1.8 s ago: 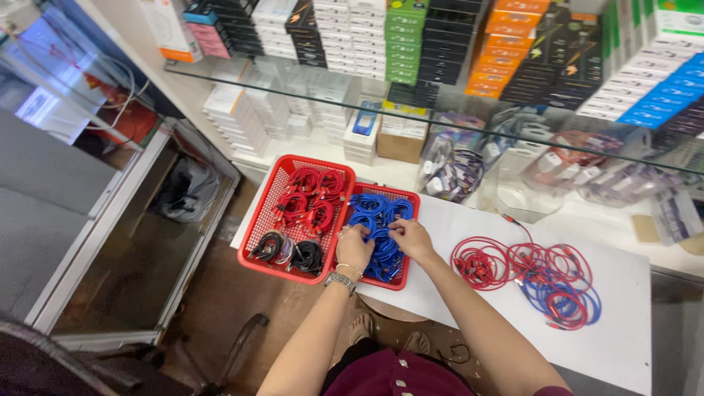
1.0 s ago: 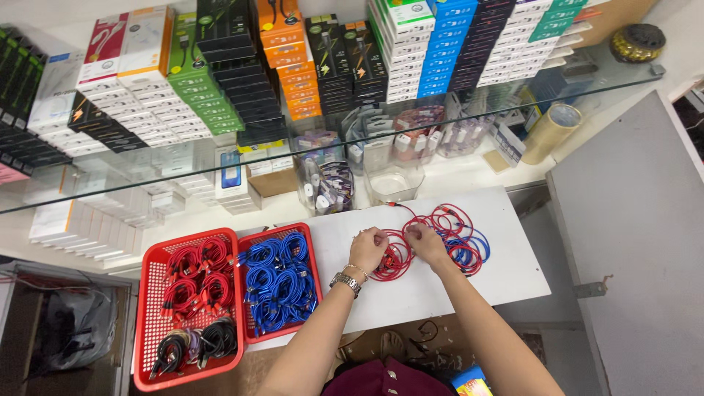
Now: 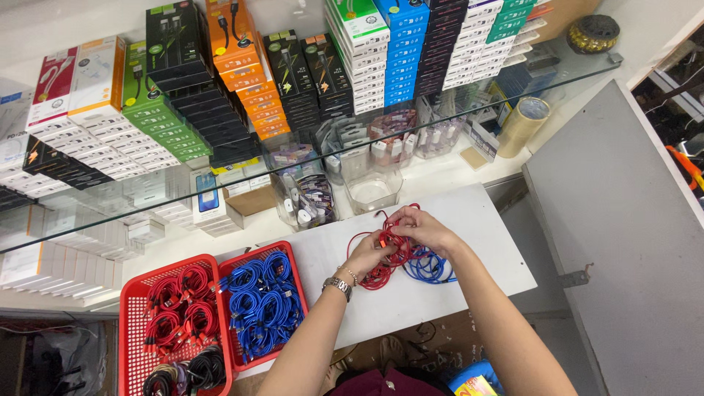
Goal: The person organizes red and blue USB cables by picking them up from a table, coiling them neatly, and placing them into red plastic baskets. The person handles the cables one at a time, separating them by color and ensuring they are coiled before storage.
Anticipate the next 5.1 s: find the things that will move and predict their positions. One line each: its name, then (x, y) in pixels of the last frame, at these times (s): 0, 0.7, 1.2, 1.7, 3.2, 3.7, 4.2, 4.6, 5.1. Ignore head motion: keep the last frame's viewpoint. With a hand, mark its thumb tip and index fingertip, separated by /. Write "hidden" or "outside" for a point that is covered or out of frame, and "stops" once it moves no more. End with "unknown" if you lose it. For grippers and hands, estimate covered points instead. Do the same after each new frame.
red USB cable: (398, 234) (391, 227) (359, 228) (362, 223) (363, 213) (325, 221) (352, 221) (367, 219) (402, 239)
red USB cable: (372, 266) (351, 290) stops
left hand: (396, 248)/(397, 236) (302, 221)/(309, 221) (320, 216)/(333, 211) (304, 230)/(306, 232) (326, 218)/(338, 221) (307, 205)/(323, 206) (364, 244)/(369, 243) (351, 244)/(357, 249) (306, 229)/(316, 231)
right hand: (395, 231)/(391, 227) (462, 213)/(459, 205) (388, 238)/(390, 220) (396, 216)/(394, 223) (388, 223)/(385, 228) (361, 245)/(360, 255) (374, 214)/(369, 218) (415, 194)/(403, 195) (460, 223)/(451, 230)

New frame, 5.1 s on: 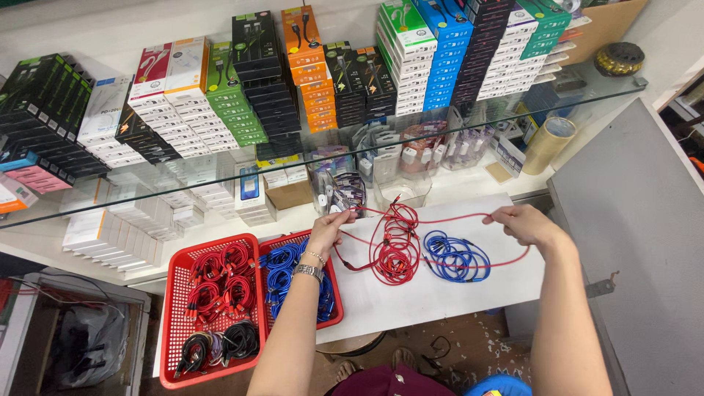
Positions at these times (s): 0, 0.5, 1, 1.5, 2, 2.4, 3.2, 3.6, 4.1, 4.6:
red USB cable: (435, 231) (405, 239) (390, 234) (393, 196) (365, 226) (378, 218) (375, 215) (354, 193) (389, 232) (364, 211)
left hand: (347, 213)/(354, 217) (394, 221)/(400, 229) (377, 216)/(384, 224) (347, 201)/(356, 207) (353, 203)/(359, 209) (365, 207)/(372, 216) (365, 197)/(377, 209) (368, 189)/(365, 193) (391, 224)/(381, 243) (382, 210)/(375, 215)
right hand: (494, 216)/(484, 223) (415, 228)/(410, 214) (398, 219)/(394, 215) (438, 195)/(435, 196) (375, 245)/(370, 251) (400, 201)/(398, 203) (399, 209)/(391, 216) (394, 235)/(383, 242) (436, 200)/(435, 201) (393, 241)/(387, 245)

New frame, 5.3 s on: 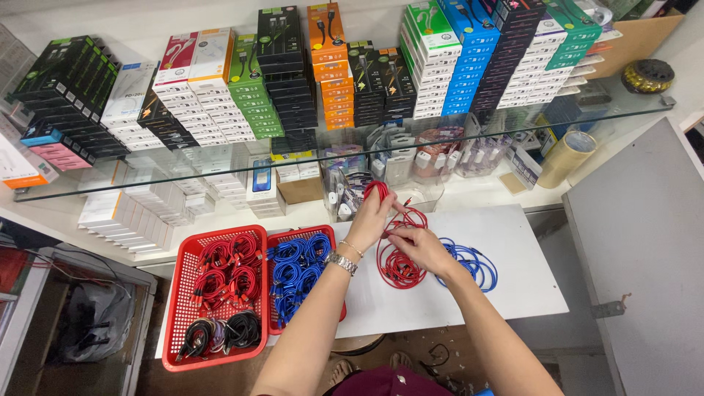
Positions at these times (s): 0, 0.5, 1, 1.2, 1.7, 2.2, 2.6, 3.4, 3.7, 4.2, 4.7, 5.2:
red USB cable: (377, 196) (396, 226) (373, 205) (379, 209) (398, 216) (400, 222) (383, 214) (380, 224) (379, 226) (325, 240) (255, 268) (245, 278)
left hand: (392, 194)/(392, 199) (390, 212)/(392, 226) (376, 198)/(385, 203) (384, 202)/(393, 210) (399, 224)/(401, 218) (401, 228)/(394, 216) (386, 216)/(376, 201) (379, 228)/(374, 216) (368, 227)/(367, 219) (314, 243)/(311, 237) (245, 275)/(242, 272) (238, 281)/(234, 282)
right hand: (394, 241)/(392, 241) (421, 215)/(415, 215) (387, 236)/(383, 229) (392, 229)/(390, 223) (404, 215)/(402, 212) (404, 219)/(406, 214) (396, 222)/(393, 212) (392, 223)/(389, 223) (391, 224)/(388, 225) (338, 232)/(336, 237) (266, 258)/(267, 254) (251, 268)/(256, 264)

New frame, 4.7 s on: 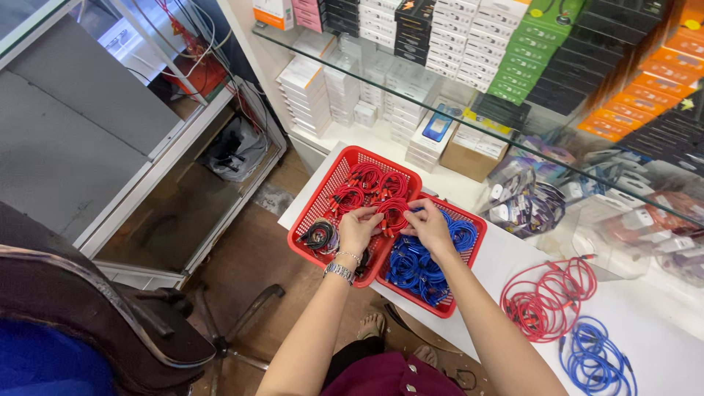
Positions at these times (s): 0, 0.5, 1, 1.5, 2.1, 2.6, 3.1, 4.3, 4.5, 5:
red USB cable: (393, 216) (376, 215) (370, 216) stops
red USB cable: (535, 310) (535, 310) (535, 310) (535, 310) (527, 315) (575, 300) (657, 300) (654, 324) (619, 308) (615, 282)
red USB cable: (570, 280) (570, 280) (570, 280) (570, 280) (570, 280) (610, 319) (633, 344) (636, 358) stops
left hand: (381, 216)/(378, 209) (368, 212)/(362, 209) (400, 205)/(399, 203) (517, 263)/(516, 260) (527, 290)/(521, 288) (537, 276)/(539, 273) (516, 231)/(507, 232) (519, 234)/(507, 255) (571, 287)/(573, 263) (556, 221)/(566, 229)
right hand: (406, 213)/(409, 209) (387, 211)/(392, 211) (409, 207)/(410, 205) (523, 274)/(524, 270) (541, 314)/(547, 312) (658, 310)/(649, 308) outside outside (645, 320)/(622, 312) (662, 345)/(640, 341)

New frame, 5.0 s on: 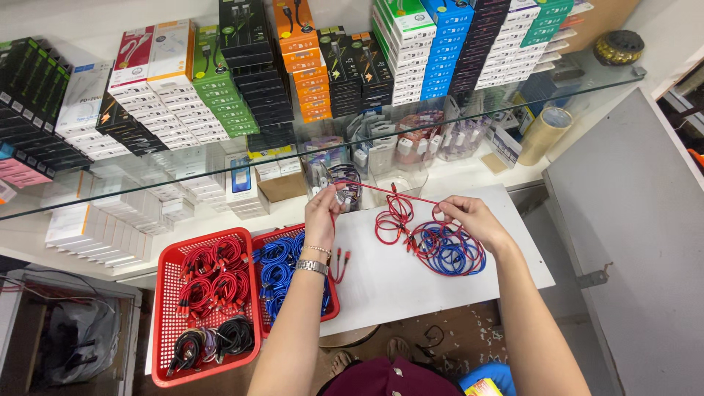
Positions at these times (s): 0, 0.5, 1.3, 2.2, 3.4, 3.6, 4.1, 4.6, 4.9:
red USB cable: (391, 195) (384, 208) (384, 231) (394, 194) (378, 201) (385, 196) (392, 202) (395, 201) (390, 197)
left hand: (335, 187)/(347, 187) (380, 206)/(384, 207) (382, 210)/(388, 218) (362, 189)/(374, 201) (321, 180)/(334, 183) (320, 182)/(333, 187) (369, 207)/(373, 220) (376, 209)/(383, 221) (377, 205)/(383, 223)
right hand: (442, 207)/(436, 214) (397, 204)/(389, 204) (411, 210)/(413, 212) (408, 211)/(414, 185) (430, 207)/(421, 220) (448, 211)/(448, 210) (431, 191)/(422, 196) (423, 188)/(417, 197) (419, 187)/(413, 197)

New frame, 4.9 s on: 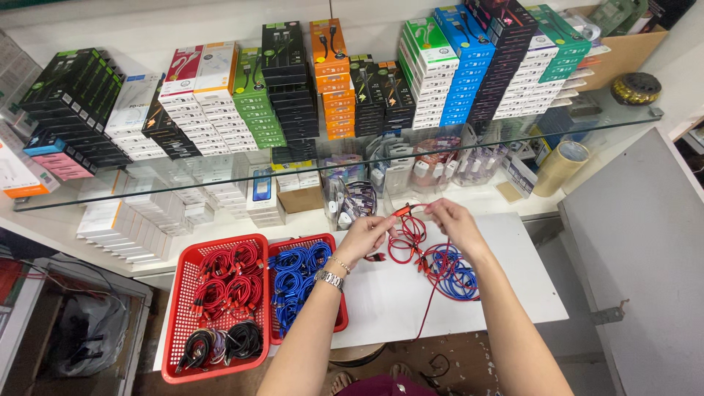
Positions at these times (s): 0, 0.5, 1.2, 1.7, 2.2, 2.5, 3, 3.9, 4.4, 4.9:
red USB cable: (405, 212) (396, 225) (387, 229) (383, 243) (370, 229) (380, 248) (369, 229) (380, 247) (364, 225) (372, 250)
left hand: (392, 219)/(396, 237) (396, 192)/(408, 200) (377, 218)/(385, 222) (378, 236)/(384, 251) (372, 221)/(374, 226) (378, 233)/(384, 250) (372, 226)/(369, 237) (376, 233)/(385, 245) (369, 223)/(368, 229) (376, 233)/(380, 243)
right hand: (433, 206)/(426, 215) (386, 241)/(382, 249) (397, 228)/(390, 234) (412, 219)/(403, 227) (381, 254)/(372, 263) (412, 223)/(406, 229) (392, 234)/(384, 246) (410, 224)/(405, 232) (374, 255)/(370, 256) (381, 240)/(378, 237)

